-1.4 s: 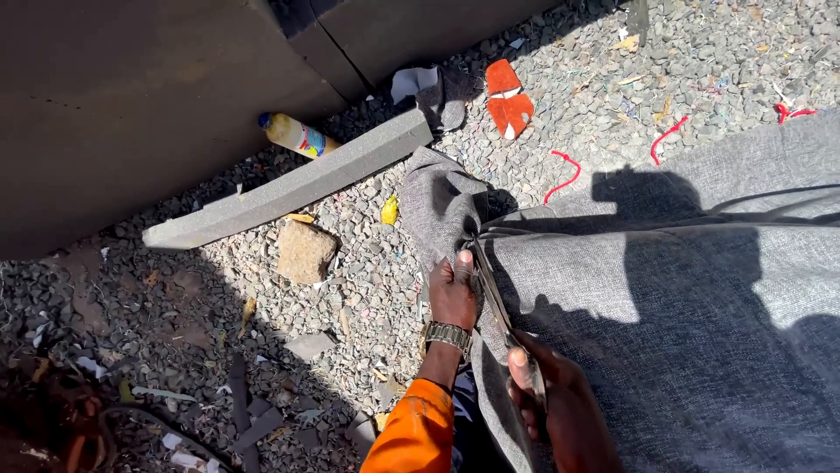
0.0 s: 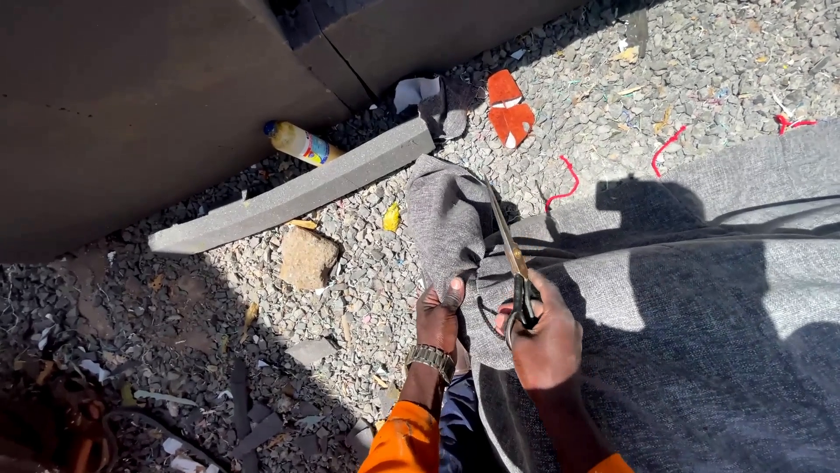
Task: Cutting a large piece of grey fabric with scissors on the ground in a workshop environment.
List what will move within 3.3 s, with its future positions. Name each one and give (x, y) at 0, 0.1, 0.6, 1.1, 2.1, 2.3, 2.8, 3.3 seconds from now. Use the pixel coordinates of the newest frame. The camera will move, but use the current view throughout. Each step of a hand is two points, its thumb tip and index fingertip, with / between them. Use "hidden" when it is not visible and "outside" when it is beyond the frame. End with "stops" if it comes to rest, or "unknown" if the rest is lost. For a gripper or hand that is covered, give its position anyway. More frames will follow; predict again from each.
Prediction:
large metal scissors with black handles: (517, 267) (525, 279) (522, 303) (549, 337) (595, 395) (574, 396) (477, 225) (546, 337)
large grey fabric: (643, 302) (643, 303) (643, 305) (649, 311) (686, 326) (685, 319) (663, 321) (656, 320)
left hand: (465, 288)/(457, 277) (462, 290)/(456, 277) (458, 296)/(437, 290) (462, 312)/(448, 310) (411, 277)/(414, 280) (394, 265)/(386, 275) (399, 285)/(410, 263) (399, 326)/(391, 329)
right hand: (515, 308)/(534, 274) (496, 328)/(531, 290) (475, 343)/(537, 312) (513, 394)/(554, 346) (588, 471)/(616, 397) outside/(594, 398) (497, 299)/(508, 222) (501, 361)/(559, 302)

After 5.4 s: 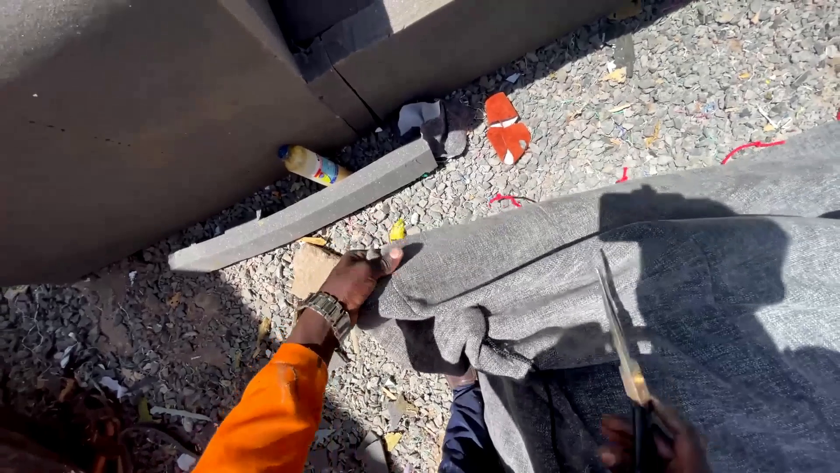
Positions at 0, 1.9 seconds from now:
large metal scissors with black handles: (633, 378) (454, 164)
large grey fabric: (630, 309) (662, 271)
left hand: (398, 249)/(393, 267) outside
right hand: (578, 431)/(613, 368) (465, 252)/(482, 181)

